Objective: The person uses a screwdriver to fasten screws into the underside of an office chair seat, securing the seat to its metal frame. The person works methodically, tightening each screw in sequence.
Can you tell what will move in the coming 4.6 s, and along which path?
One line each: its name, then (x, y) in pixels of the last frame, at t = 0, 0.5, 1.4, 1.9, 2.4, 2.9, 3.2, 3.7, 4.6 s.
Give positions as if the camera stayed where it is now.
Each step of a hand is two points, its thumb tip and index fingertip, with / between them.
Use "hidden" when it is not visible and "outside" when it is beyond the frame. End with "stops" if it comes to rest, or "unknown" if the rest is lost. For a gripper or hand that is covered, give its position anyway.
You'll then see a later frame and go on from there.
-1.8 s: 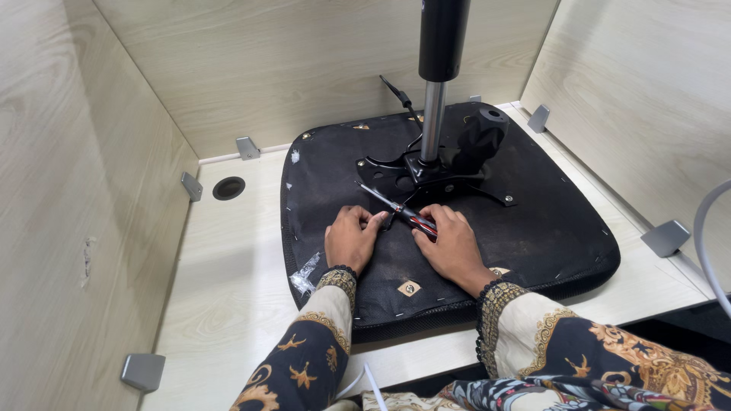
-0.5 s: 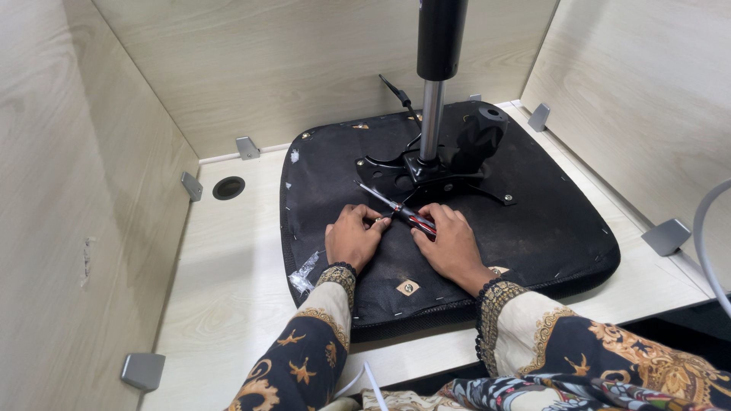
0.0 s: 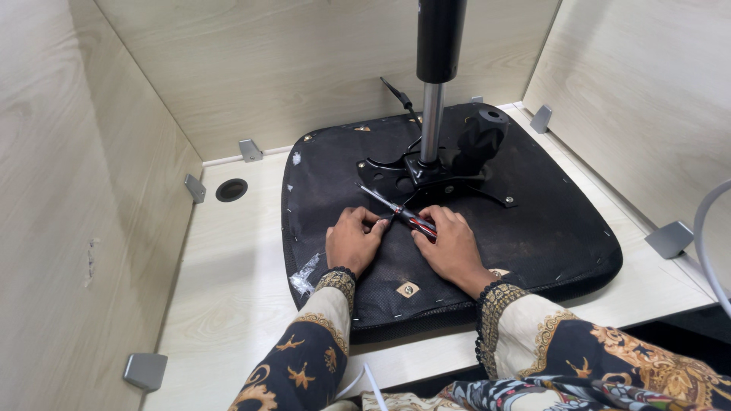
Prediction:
left hand: (385, 223)/(378, 225) (387, 224)/(382, 222) (374, 209)/(368, 219) (362, 206)/(356, 209) (369, 212)/(364, 213) (371, 208)/(362, 208) (367, 205)/(368, 213) (379, 223)/(377, 213) (387, 222)/(376, 212)

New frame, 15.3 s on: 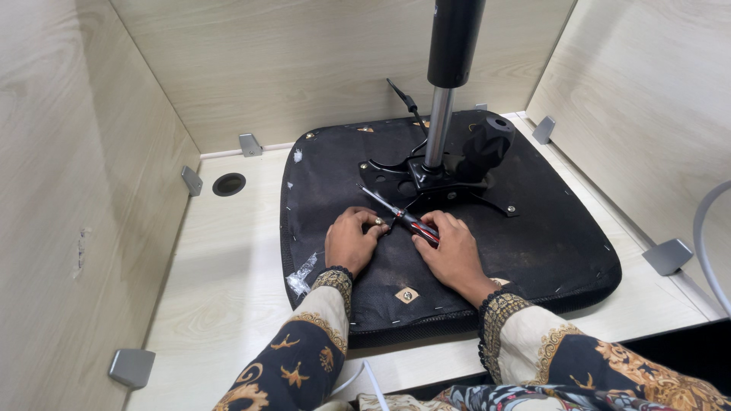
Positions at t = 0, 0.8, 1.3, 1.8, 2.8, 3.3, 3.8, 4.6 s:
red and black screwdriver: (407, 217) (406, 219) (405, 218) (405, 219) (405, 219) (405, 209) (395, 207) (262, 235)
long metal screw: (378, 220) (380, 221) (379, 220) (373, 219) (368, 211) (370, 216) (359, 220) (233, 254)
left hand: (384, 228)/(379, 226) (379, 225)/(380, 220) (378, 226)/(380, 221) (382, 222)/(369, 226) (372, 214)/(364, 215) (373, 215)/(367, 217) (361, 222)/(359, 219) (249, 254)/(250, 248)
right hand: (415, 239)/(423, 224) (415, 239)/(423, 224) (414, 240)/(422, 225) (414, 240)/(423, 224) (414, 240)/(423, 225) (414, 230)/(425, 225) (406, 228)/(418, 224) (265, 253)/(282, 241)

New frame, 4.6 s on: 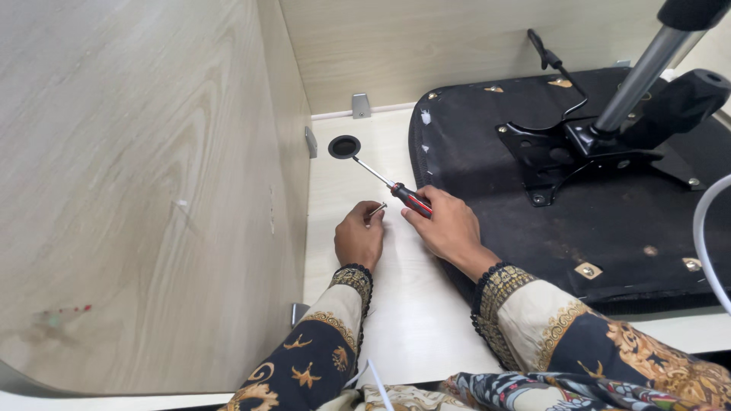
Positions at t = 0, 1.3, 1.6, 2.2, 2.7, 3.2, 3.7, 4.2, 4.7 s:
red and black screwdriver: (400, 192) (503, 178) (522, 187) (556, 202) (543, 235) (523, 236) (528, 237) (510, 234) (525, 233)
long metal screw: (378, 209) (362, 226) stops
left hand: (379, 211)/(377, 205) (466, 197)/(443, 171) (467, 198)/(455, 180) (438, 243)/(441, 233) (468, 275)/(462, 264) (468, 272)/(460, 262) stops
right hand: (405, 210)/(417, 199) (499, 202)/(519, 189) (516, 216)/(537, 196) (589, 177)/(588, 186) (551, 191)/(566, 204) (513, 196)/(543, 183) (506, 208)/(549, 161) (502, 199)/(508, 158) (551, 162)/(534, 158)

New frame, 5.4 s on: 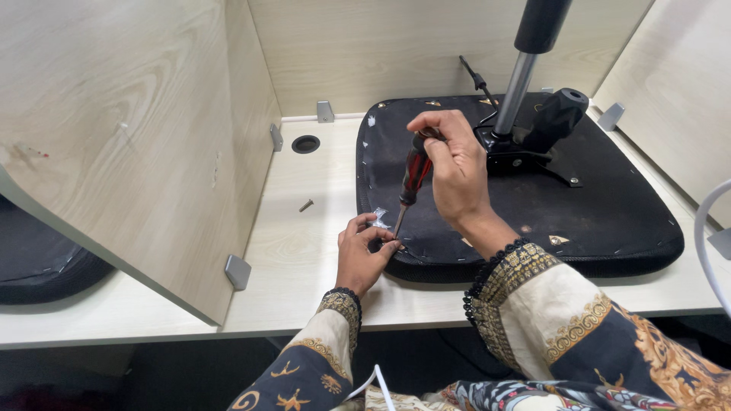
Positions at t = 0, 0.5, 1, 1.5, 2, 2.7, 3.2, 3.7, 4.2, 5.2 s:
right hand: (429, 136)/(413, 128) (442, 146)/(427, 139) (420, 146)/(405, 131) (399, 142)/(396, 134) (402, 146)/(396, 137) (396, 146)/(399, 135) (399, 139)/(396, 127) (402, 140)/(393, 128) (401, 138)/(395, 123) (401, 139)/(398, 116)

